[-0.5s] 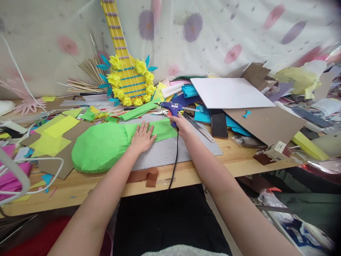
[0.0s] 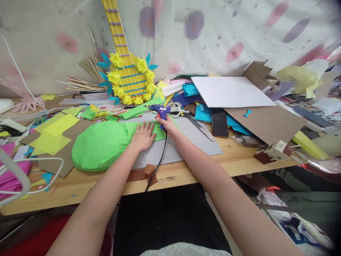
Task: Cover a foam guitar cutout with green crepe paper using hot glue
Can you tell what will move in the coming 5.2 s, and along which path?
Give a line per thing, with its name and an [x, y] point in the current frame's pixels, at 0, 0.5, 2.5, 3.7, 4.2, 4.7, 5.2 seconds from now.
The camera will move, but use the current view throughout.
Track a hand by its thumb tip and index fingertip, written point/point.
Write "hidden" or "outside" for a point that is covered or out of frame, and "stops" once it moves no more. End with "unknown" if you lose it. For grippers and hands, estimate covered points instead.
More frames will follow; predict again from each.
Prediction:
green crepe paper sheet: [155, 131] [157, 130] [130, 105] [111, 114] stops
blue hot glue gun: [161, 111] hidden [157, 124] [153, 124] stops
left hand: [155, 134]/[153, 124] [155, 134]/[153, 124] [114, 115]/[116, 113] [101, 115]/[102, 111] [105, 115]/[104, 112] stops

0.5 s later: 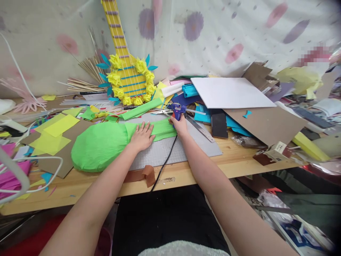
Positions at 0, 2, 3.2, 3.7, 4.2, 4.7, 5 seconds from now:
green crepe paper sheet: [156, 130] [129, 106] [110, 115] stops
blue hot glue gun: hidden [155, 125] [151, 125] [150, 125] [148, 124] [149, 124] [155, 123]
left hand: [154, 135]/[152, 125] [113, 115]/[115, 113] [100, 116]/[101, 112] [104, 116]/[104, 113] stops

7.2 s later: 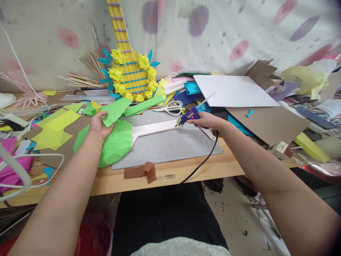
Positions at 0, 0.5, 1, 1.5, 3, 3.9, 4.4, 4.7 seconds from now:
blue hot glue gun: [191, 115] [193, 113] [190, 110] [178, 110] [140, 115] [161, 112] [175, 111] [178, 110]
right hand: [186, 123]/[195, 124] [189, 120]/[196, 121] [186, 116]/[192, 118] [174, 118]/[179, 117] [139, 122]/[145, 121] [159, 119]/[164, 118] [173, 117]/[178, 118] [175, 116]/[181, 117]

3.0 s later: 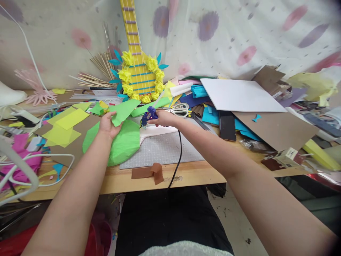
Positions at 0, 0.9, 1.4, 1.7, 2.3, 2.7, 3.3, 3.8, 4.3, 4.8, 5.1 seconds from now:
green crepe paper sheet: [124, 111] [124, 111] [124, 111] [124, 111] [124, 111] [123, 111] [123, 111] [117, 107] [162, 101] [158, 118] [152, 127]
blue hot glue gun: [150, 115] [170, 113] [184, 113] [186, 112] [171, 115] [201, 114] [206, 120] [208, 120] [211, 120] stops
left hand: [117, 113]/[116, 108] [117, 113]/[115, 108] [117, 113]/[114, 109] [117, 112]/[115, 108] [117, 113]/[114, 108] [116, 112]/[115, 108] [116, 112]/[114, 109] [114, 108]/[108, 98] [134, 113]/[151, 110] [136, 133]/[149, 132] [151, 110]/[150, 108]
right hand: [147, 123]/[153, 122] [166, 120]/[172, 120] [180, 119]/[185, 120] [183, 118]/[188, 119] [167, 122]/[172, 121] [194, 115]/[194, 120] [199, 122]/[202, 124] [202, 120]/[212, 123] [200, 95]/[182, 106] [179, 113]/[179, 110] [173, 116]/[176, 116]

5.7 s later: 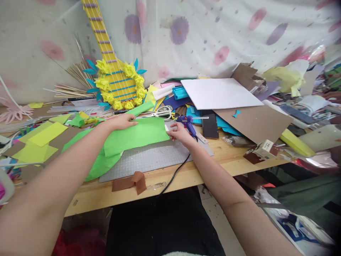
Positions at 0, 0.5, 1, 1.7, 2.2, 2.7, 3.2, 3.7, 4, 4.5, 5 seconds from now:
green crepe paper sheet: [136, 134] [142, 134] [143, 133] [143, 135] stops
left hand: [139, 124]/[134, 125] [141, 124]/[138, 125] [144, 123]/[139, 124] [143, 125]/[139, 126] [143, 126]/[139, 125] [134, 122]/[134, 119] [110, 127]/[112, 124] [118, 134]/[122, 129] [120, 138]/[125, 135] stops
right hand: [166, 132]/[172, 127] [171, 132]/[175, 128] [172, 132]/[175, 129] [173, 132]/[175, 129] [171, 131]/[170, 126] [166, 130]/[165, 124] [141, 135]/[140, 128] [137, 138]/[137, 129] [136, 139]/[138, 129] [137, 137]/[139, 124] [147, 134]/[150, 124]

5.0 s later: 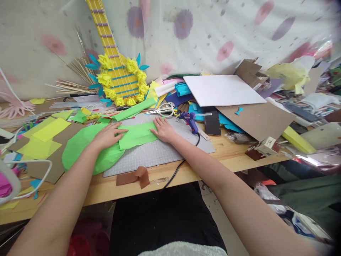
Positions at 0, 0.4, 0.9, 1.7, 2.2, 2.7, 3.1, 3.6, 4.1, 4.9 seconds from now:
left hand: [122, 134]/[127, 131] [123, 133]/[127, 131] [122, 133]/[126, 130] [122, 134]/[126, 130] [123, 134]/[126, 129] [120, 128]/[122, 122] [121, 128]/[123, 123] [117, 126]/[121, 120] [115, 126]/[120, 119] [114, 127]/[118, 118]
right hand: [149, 130]/[152, 120] [149, 131]/[154, 121] [148, 129]/[158, 120] [150, 127]/[160, 119] [149, 131]/[150, 122] [145, 138]/[145, 126] [133, 145]/[136, 128] [129, 138]/[129, 127] [124, 136]/[122, 127] [121, 137]/[119, 127]

